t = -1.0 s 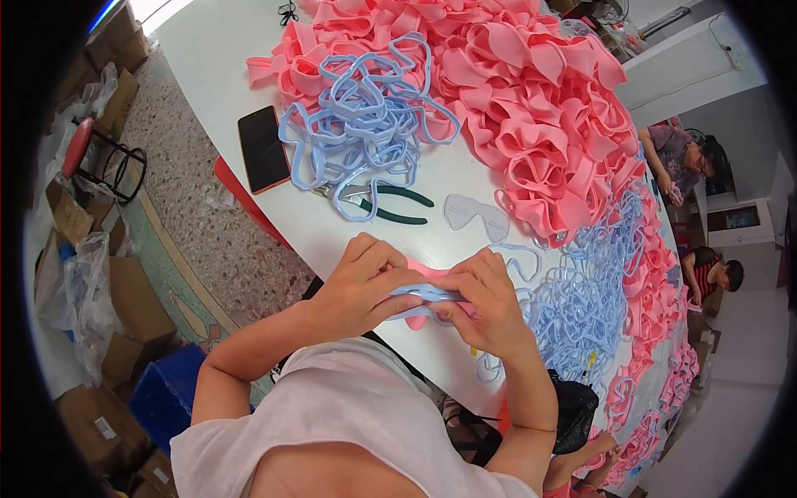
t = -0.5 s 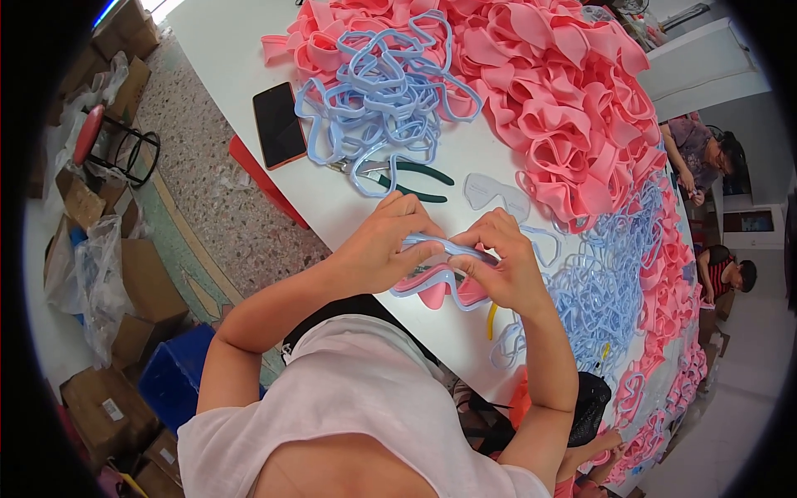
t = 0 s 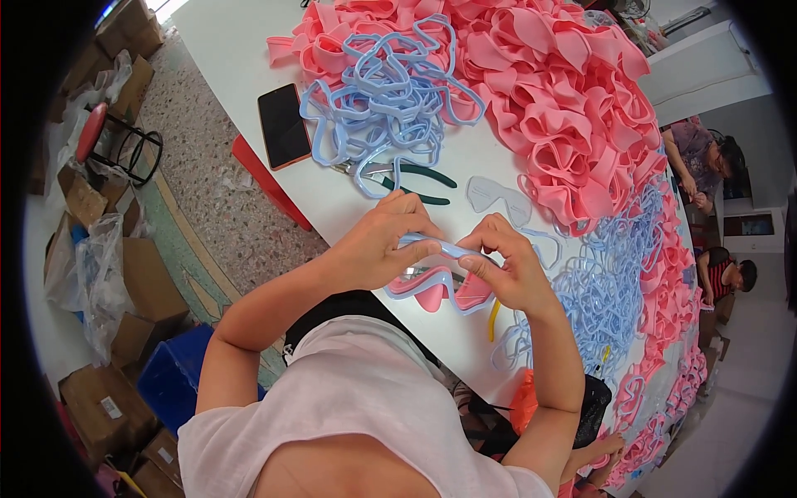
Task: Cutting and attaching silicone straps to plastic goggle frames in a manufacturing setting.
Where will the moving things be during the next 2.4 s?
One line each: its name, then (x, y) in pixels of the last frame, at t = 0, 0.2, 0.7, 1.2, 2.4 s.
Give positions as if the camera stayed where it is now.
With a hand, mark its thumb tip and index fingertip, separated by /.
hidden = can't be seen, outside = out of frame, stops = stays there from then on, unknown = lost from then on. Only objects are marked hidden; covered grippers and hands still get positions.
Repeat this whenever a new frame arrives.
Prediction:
pink and blue goggles: (436, 273) (436, 268) (436, 254) (398, 228) (396, 241)
left hand: (432, 253)/(438, 240) (428, 250)/(436, 237) (416, 253)/(424, 231) (379, 259)/(387, 233) (369, 251)/(370, 226)
right hand: (460, 265)/(460, 252) (459, 263)/(460, 248) (462, 263)/(461, 237) (464, 258)/(469, 222) (443, 255)/(446, 221)

